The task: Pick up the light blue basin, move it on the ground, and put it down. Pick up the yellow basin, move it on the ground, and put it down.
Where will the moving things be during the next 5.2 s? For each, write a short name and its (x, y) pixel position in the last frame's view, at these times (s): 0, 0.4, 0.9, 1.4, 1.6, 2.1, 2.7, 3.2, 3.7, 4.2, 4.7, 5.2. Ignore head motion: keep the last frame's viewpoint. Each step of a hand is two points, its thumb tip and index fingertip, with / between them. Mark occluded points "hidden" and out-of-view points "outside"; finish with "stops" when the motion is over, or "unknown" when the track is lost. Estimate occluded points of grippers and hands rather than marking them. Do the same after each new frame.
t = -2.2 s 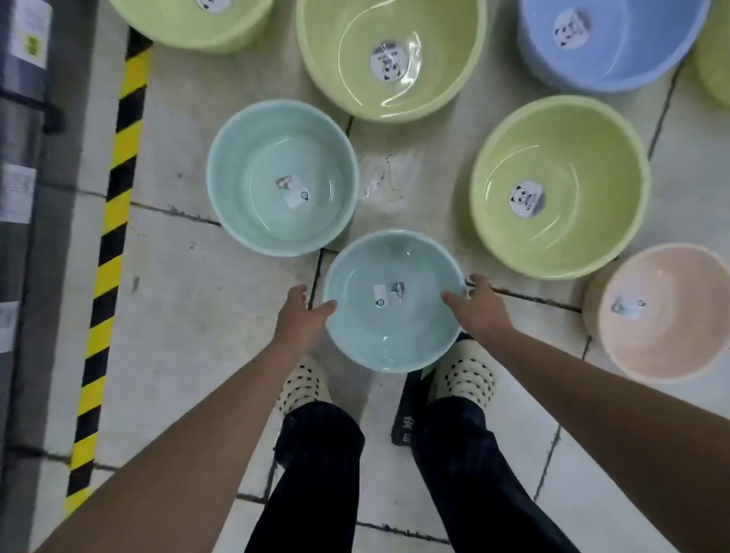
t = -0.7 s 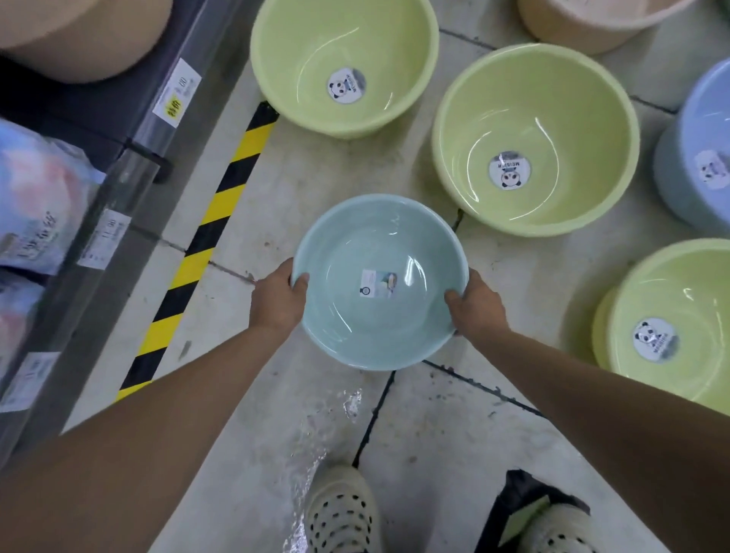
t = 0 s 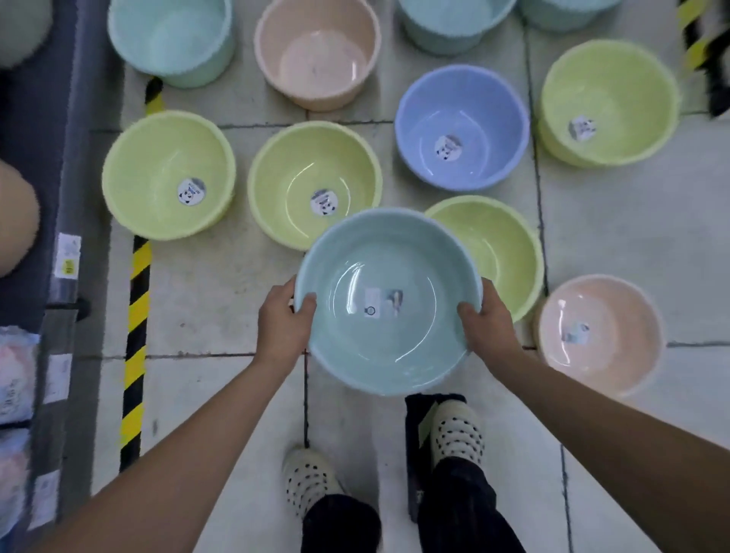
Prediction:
light blue basin with sticker: (388, 301) (656, 350) (695, 373) (606, 343) (590, 344) (643, 339) (679, 331) (685, 327) stops
yellow panda basin: (496, 251) (496, 251) (496, 251) (496, 251) (496, 251) (496, 251) (496, 251) (496, 251) (496, 251) (471, 263) (446, 248) (333, 88)
left hand: (309, 293)/(313, 278) (588, 310)/(589, 295) (657, 323)/(647, 313) (581, 299)/(577, 291) (572, 298)/(579, 292) (631, 290)/(645, 286) (666, 287)/(681, 283) (675, 265)/(673, 251) (452, 239)/(426, 223) (421, 275)/(404, 253) (376, 267)/(366, 247) (221, 166)/(201, 136)
right hand: (466, 305)/(464, 281) outside outside (670, 389)/(674, 382) (646, 387)/(650, 381) (702, 392)/(710, 382) (728, 385)/outside outside (583, 256)/(591, 248) (517, 283)/(536, 274) (516, 256)/(526, 237) (465, 42)/(465, 40)

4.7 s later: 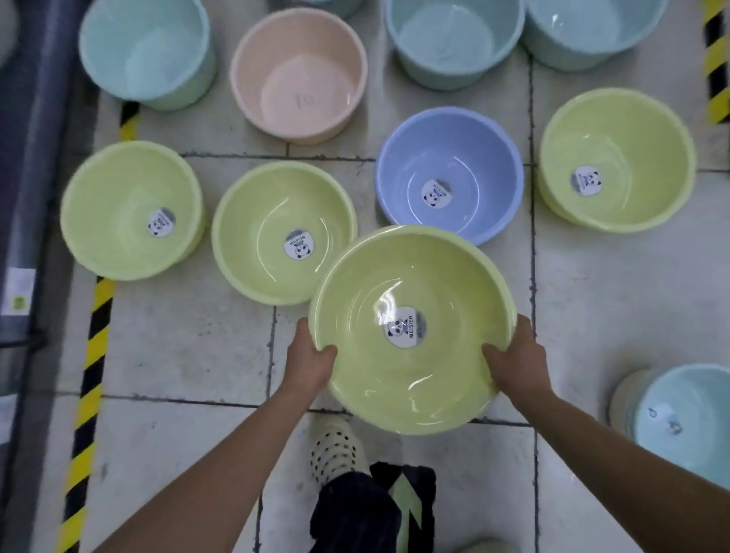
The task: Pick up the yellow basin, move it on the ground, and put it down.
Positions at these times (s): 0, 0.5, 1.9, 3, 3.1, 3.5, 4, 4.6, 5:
yellow panda basin: (413, 330) (237, 218) (273, 225) (181, 170) (147, 165) (94, 187) (145, 208) (165, 207) (280, 119)
left hand: (332, 346)/(324, 321) (93, 293)/(73, 251) (213, 249)/(199, 235) (106, 199)/(104, 203) (69, 198)/(69, 203) (32, 233)/(25, 235) (84, 244)/(83, 241) (95, 235)/(89, 227) (186, 130)/(187, 121)
right hand: (491, 345)/(506, 321) (384, 186)/(408, 153) (336, 217)/(340, 193) (252, 144)/(256, 116) (218, 139)/(222, 111) (163, 163)/(151, 145) (200, 195)/(201, 178) (229, 188)/(224, 154) (366, 108)/(369, 70)

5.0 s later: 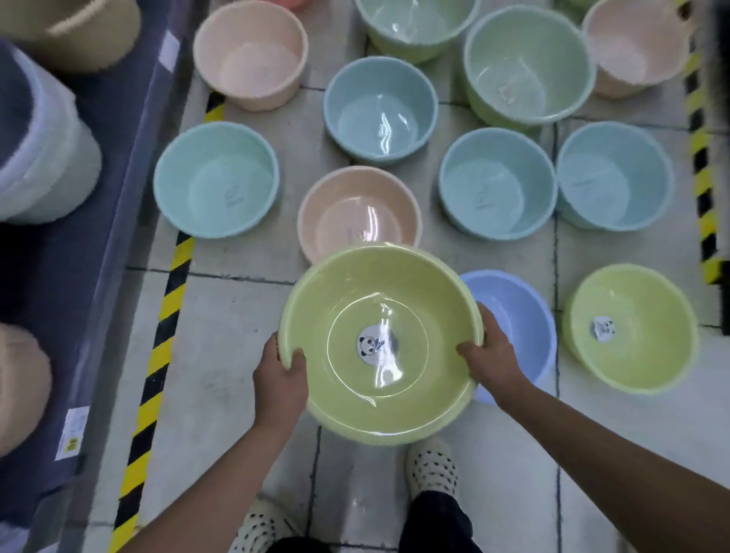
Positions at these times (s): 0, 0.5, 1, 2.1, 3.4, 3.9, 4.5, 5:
yellow panda basin: (381, 343) (517, 345) (490, 348) (541, 347) (615, 328) (607, 334) (668, 420) (649, 409)
left hand: (298, 350)/(295, 335) (476, 305)/(470, 278) (463, 313)/(461, 296) (547, 291)/(544, 275) (626, 274)/(630, 260) (625, 287)/(634, 271) (699, 369)/(706, 356) (673, 361)/(674, 346)
right hand: (461, 350)/(460, 306) (658, 389)/(653, 360) (580, 389)/(598, 375) (646, 404)/(649, 398) (690, 386)/(705, 384) (675, 397)/(692, 394) (727, 492)/outside (705, 479)/(720, 488)

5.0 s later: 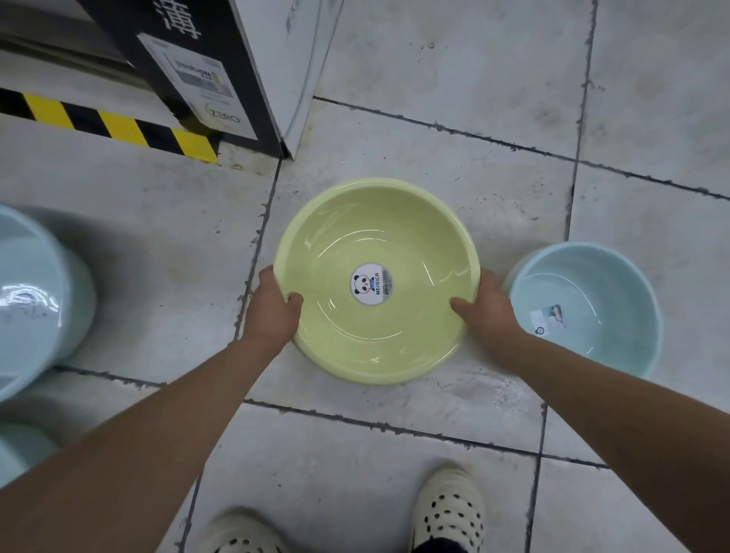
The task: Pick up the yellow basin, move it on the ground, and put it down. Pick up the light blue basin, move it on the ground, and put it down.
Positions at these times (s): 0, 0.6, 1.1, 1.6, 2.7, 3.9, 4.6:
yellow panda basin: (376, 280) (399, 263) (399, 263) (399, 263) (399, 263) hidden hidden
light blue elephant basin: (34, 299) (34, 299) (34, 299) (34, 299) (34, 299) outside outside
left hand: (294, 296)/(279, 274) (51, 356)/(57, 348) unknown
right hand: (453, 301)/(468, 274) (317, 287)/(320, 243) unknown

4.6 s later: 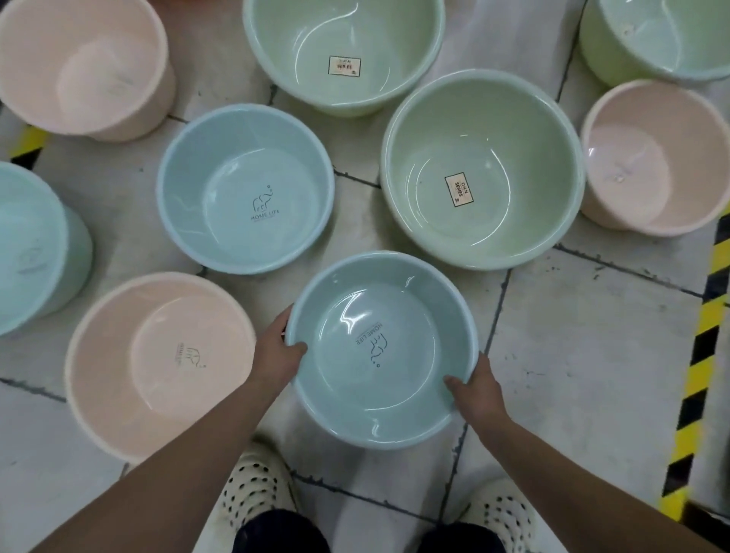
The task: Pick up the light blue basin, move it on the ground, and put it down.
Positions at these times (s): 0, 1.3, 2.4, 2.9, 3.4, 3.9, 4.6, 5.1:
light blue elephant basin: (382, 349) (135, 389) (85, 413) outside outside outside outside outside
left hand: (300, 351)/(307, 306) (40, 454)/(24, 438) outside outside outside outside outside outside
right hand: (448, 376)/(468, 350) (225, 341)/(232, 315) (181, 348)/(166, 314) outside outside outside (21, 214)/(27, 186) (49, 221)/(59, 190)

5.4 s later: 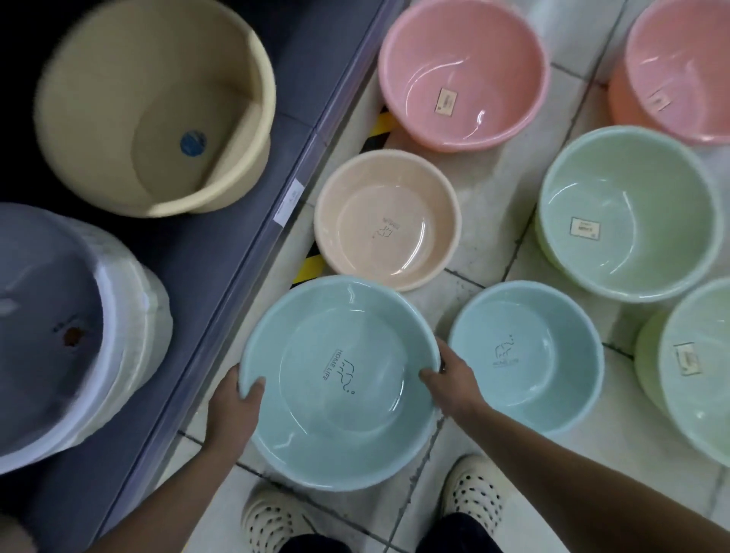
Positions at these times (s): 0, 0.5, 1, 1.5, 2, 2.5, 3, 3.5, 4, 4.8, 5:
light blue elephant basin: (340, 382) (423, 253) (410, 198) (393, 226) (411, 228) (568, 315) (559, 371) (526, 368) (661, 454) hidden hidden
left hand: (262, 377)/(259, 370) (313, 238)/(303, 222) (338, 177)/(333, 164) (333, 210)/(330, 198) (348, 201)/(356, 186) (504, 245)/(528, 241) (510, 307)/(520, 296) (493, 312)/(500, 298) (614, 355)/(638, 350) unknown
right hand: (426, 375)/(420, 337) (527, 266)/(531, 231) (482, 224)/(489, 196) (455, 252)/(467, 227) (481, 259)/(492, 233) (639, 386)/(641, 373) (612, 444)/(618, 433) (564, 434)/(570, 429) (714, 552)/outside unknown

